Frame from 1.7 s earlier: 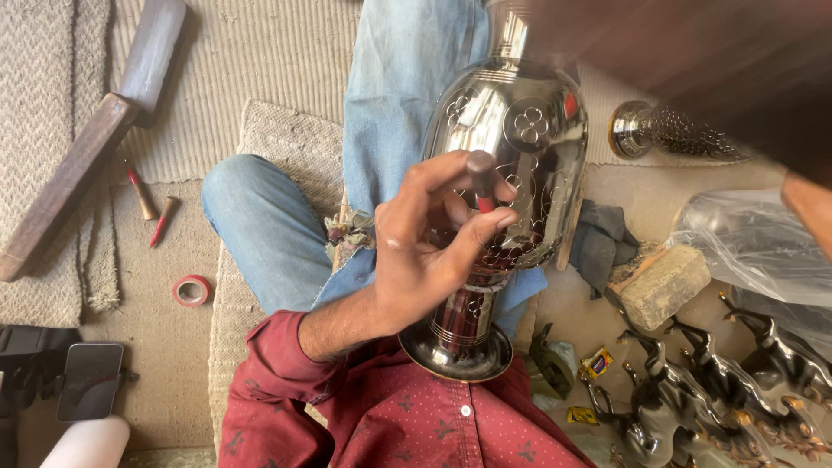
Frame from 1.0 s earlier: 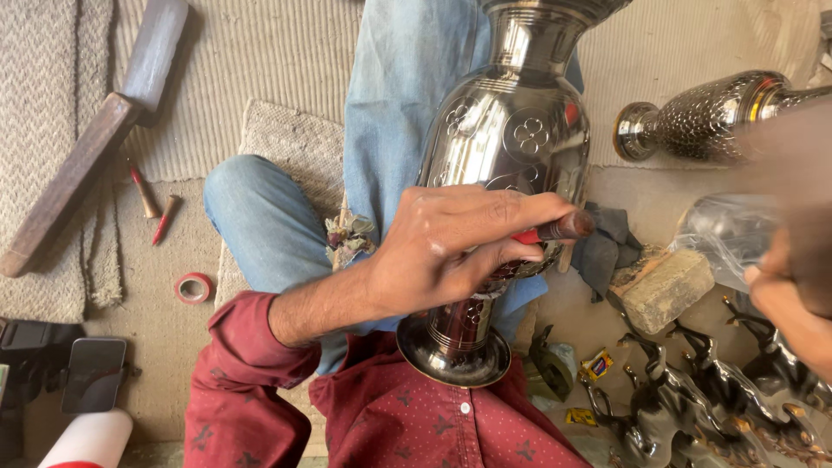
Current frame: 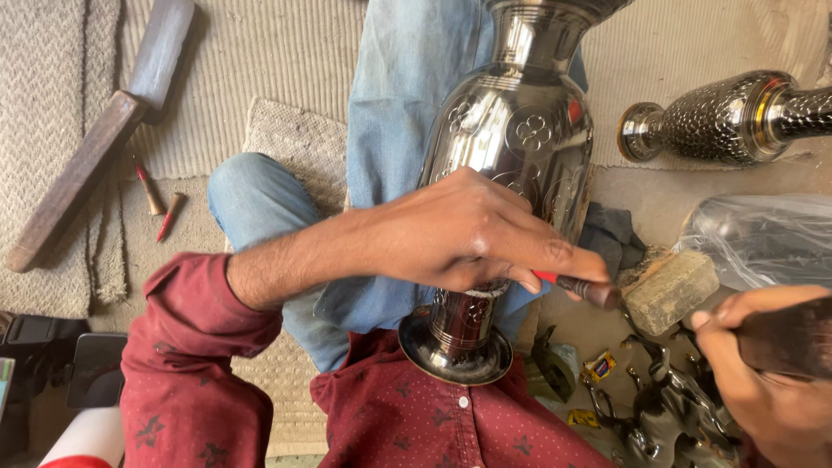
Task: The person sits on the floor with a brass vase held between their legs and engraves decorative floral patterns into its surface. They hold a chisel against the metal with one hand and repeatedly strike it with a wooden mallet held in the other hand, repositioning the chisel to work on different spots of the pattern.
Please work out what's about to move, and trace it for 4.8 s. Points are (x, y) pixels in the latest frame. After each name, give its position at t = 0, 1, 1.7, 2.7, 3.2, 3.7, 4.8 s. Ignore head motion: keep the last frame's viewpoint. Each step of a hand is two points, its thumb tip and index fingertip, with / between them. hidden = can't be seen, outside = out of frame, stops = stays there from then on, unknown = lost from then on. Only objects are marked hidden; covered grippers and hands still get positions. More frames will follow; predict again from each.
metal chisel with red tape: (572, 285) (586, 294) (559, 238) (470, 206) (490, 220) (472, 193) (558, 227)
dark wooden mallet: (786, 338) (712, 356) (793, 224) (647, 132) (603, 171) (783, 53) (787, 156)
left hand: (528, 274)/(607, 264) (529, 273)/(635, 295) (527, 248)/(577, 210) (495, 227)/(464, 180) (501, 236)/(482, 199) (502, 214)/(469, 164) (531, 244)/(576, 192)
right hand: (714, 316)/(741, 313) (698, 335)/(753, 327) (744, 270)/(765, 246) (746, 205)/(722, 147) (740, 187)/(685, 119) (742, 156)/(717, 94) (725, 246)/(744, 217)

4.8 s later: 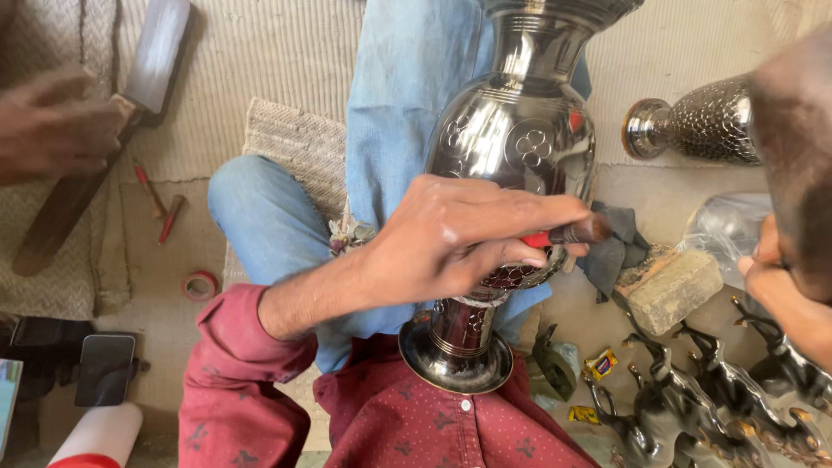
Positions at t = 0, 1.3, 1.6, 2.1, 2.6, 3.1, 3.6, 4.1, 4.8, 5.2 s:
shiny engraved brass vase: (512, 172) (512, 172) (512, 172) (512, 172) (512, 172) (512, 172) (482, 167) (483, 174) (506, 225) (506, 225)
metal chisel with red tape: (559, 235) (584, 268) (558, 224) (529, 212) (500, 197) (321, 204) (359, 246) (384, 267) (470, 224) (569, 247)
dark wooden mallet: (796, 156) (757, 300) (818, 290) (683, 175) (749, 66) (672, 209) (522, 293) (532, 280) (603, 273) (630, 296)
left hand: (531, 251)/(577, 200) (547, 281)/(631, 260) (546, 245)/(595, 193) (527, 231)/(546, 175) (505, 224)/(509, 162) (347, 212)/(304, 171) (377, 250)/(345, 226) (403, 270)/(377, 248) (459, 235)/(481, 212) (527, 251)/(608, 246)
right hand: (729, 247)/(749, 219) (735, 321)/(766, 306) (750, 281)/(775, 294) (726, 214)/(735, 193) (739, 166)/(744, 108) (576, 290)/(594, 258) (463, 355)/(471, 311) (473, 328)/(499, 260) (547, 327)/(587, 271) (555, 314)/(643, 294)

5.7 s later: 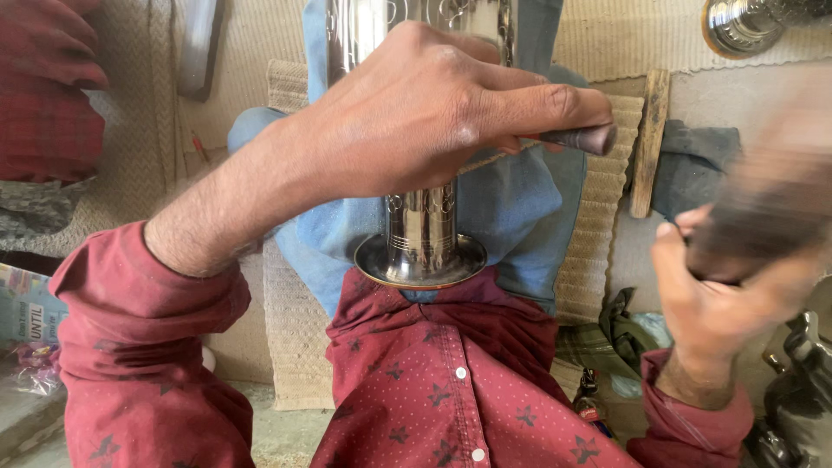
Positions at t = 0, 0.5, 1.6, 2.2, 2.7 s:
shiny engraved brass vase: (421, 78) (421, 78) (421, 78) (428, 62) (422, 67)
metal chisel with red tape: (562, 138) (556, 135) (512, 72) (361, 230) (376, 220)
dark wooden mallet: (761, 202) (720, 169) (740, 187) (568, 249) (611, 209)
left hand: (524, 148)/(598, 103) (511, 142)/(553, 103) (469, 93)/(521, 54) (385, 237)/(346, 207) (396, 222)/(381, 189)
right hand: (673, 244)/(750, 245) (696, 215)/(777, 192) (628, 235)/(749, 201) (475, 316)/(508, 234) (506, 276)/(552, 200)

